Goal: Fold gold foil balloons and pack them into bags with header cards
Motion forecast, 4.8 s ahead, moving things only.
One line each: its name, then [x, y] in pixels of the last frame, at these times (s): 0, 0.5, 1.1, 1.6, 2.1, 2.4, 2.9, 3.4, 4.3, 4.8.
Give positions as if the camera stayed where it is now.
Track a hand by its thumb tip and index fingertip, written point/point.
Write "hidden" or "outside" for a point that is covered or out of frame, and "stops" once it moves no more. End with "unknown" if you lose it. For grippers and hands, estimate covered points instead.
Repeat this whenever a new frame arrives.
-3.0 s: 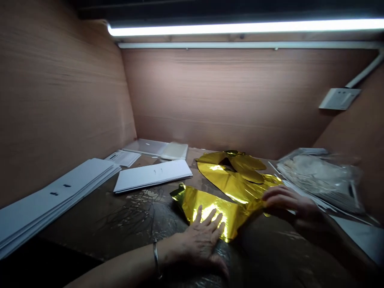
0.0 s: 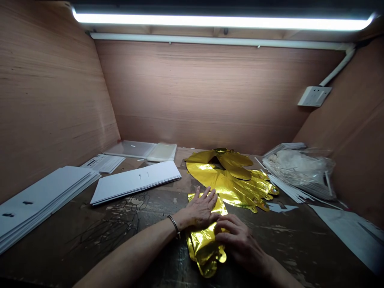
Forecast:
gold foil balloon: [206, 238] [207, 224] [207, 210] [206, 205] [210, 206] [207, 205] [208, 210] [213, 217] [212, 210] [217, 209]
left hand: [221, 215]/[219, 196] [221, 212]/[218, 193] [212, 221]/[212, 191] [202, 227]/[210, 214] [206, 231]/[213, 215] [205, 232]/[212, 215] [224, 241]/[220, 221] [203, 261]/[213, 222] [208, 228]/[214, 225] [205, 217]/[207, 217]
right hand: [221, 238]/[214, 241] [221, 231]/[215, 233] [211, 213]/[215, 215] [211, 201]/[213, 205] [226, 192]/[218, 194] [219, 203]/[214, 192] [222, 221]/[216, 222] [223, 241]/[214, 239] [221, 217]/[223, 210] [222, 210]/[222, 208]

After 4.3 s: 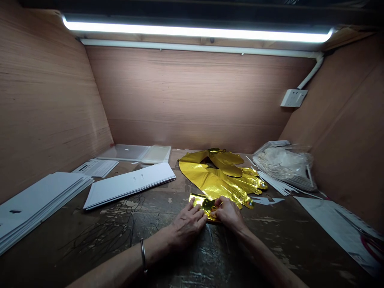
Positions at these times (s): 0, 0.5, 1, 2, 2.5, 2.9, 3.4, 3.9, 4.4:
gold foil balloon: [206, 207] [210, 206] [208, 206] [200, 217] [195, 229] [193, 231] [196, 237] hidden hidden
white header card: [131, 184] [131, 184] [131, 184] [132, 179] [174, 227] [174, 228] [183, 236] [196, 243] [193, 241]
left hand: [202, 224]/[207, 221] [198, 214]/[201, 214] [193, 197]/[198, 195] [127, 189]/[130, 190] [148, 212]/[161, 199] [154, 206]/[158, 200] [167, 217]/[171, 199] [199, 284]/[202, 233] [177, 212]/[171, 205]
right hand: [214, 213]/[216, 207] [215, 206]/[215, 204] [214, 200]/[212, 203] [210, 207]/[213, 215] [205, 219]/[207, 223] [206, 221]/[210, 225] [211, 227]/[215, 232] [219, 205]/[216, 201] [205, 234]/[207, 227]

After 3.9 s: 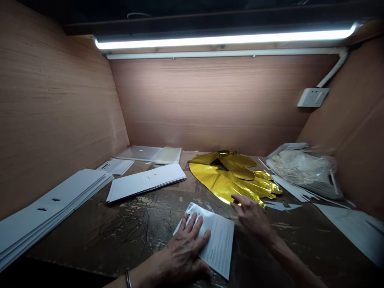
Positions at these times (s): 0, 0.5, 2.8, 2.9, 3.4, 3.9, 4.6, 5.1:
white header card: [207, 238] [204, 236] [227, 177] [229, 180] [231, 206] [219, 254] [230, 247] [219, 254]
clear plastic bag: hidden hidden [183, 170] [190, 187] [200, 211] [205, 206] [197, 197] [201, 207]
left hand: [210, 277]/[212, 231] [188, 209]/[182, 202] [175, 169]/[176, 169] [181, 186]/[181, 186] [196, 204]/[194, 205] [199, 199]/[197, 205] [189, 199]/[189, 205] [194, 201]/[194, 209]
right hand: [230, 205]/[226, 201] [215, 232]/[217, 226] [234, 181]/[228, 186] [234, 184]/[230, 189] [237, 206]/[237, 211] [240, 266]/[227, 260] [254, 260]/[235, 253] [241, 266]/[226, 260]

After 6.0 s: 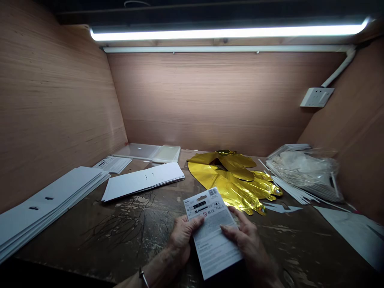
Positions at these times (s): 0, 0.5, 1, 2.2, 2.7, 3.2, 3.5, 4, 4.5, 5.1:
white header card: [212, 232] [207, 218] [209, 213] [202, 200] [205, 193] [205, 193] [205, 192] [205, 194] [206, 195] [209, 196]
clear plastic bag: [210, 224] [207, 219] [209, 216] [205, 209] [206, 201] [207, 201] [207, 201] [208, 203] [208, 203] [212, 206]
thin white straw: hidden hidden hidden [292, 191] [275, 181] [252, 199] [251, 199] [253, 201] [251, 203] [248, 201]
left hand: [205, 217]/[208, 215] [195, 195]/[196, 191] [206, 215]/[209, 214] [199, 197]/[199, 195] [197, 191]/[200, 188] unknown
right hand: [224, 224]/[224, 207] [220, 238]/[218, 246] [214, 234]/[215, 248] [299, 196]/[300, 201] [296, 197]/[304, 214] [277, 210]/[298, 233] [274, 210]/[292, 233] [276, 211]/[294, 234] [274, 214]/[294, 238] [264, 210]/[282, 231]

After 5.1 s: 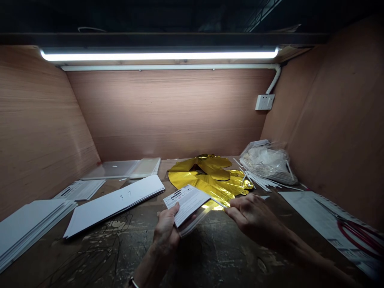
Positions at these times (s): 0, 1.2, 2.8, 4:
white header card: [187, 203] [182, 222] [178, 237] [179, 239]
clear plastic bag: [190, 213] [185, 235] [178, 248] [179, 240]
left hand: [181, 203]/[182, 200] [176, 220]/[178, 213] [196, 233]/[191, 214] [196, 252]/[196, 251]

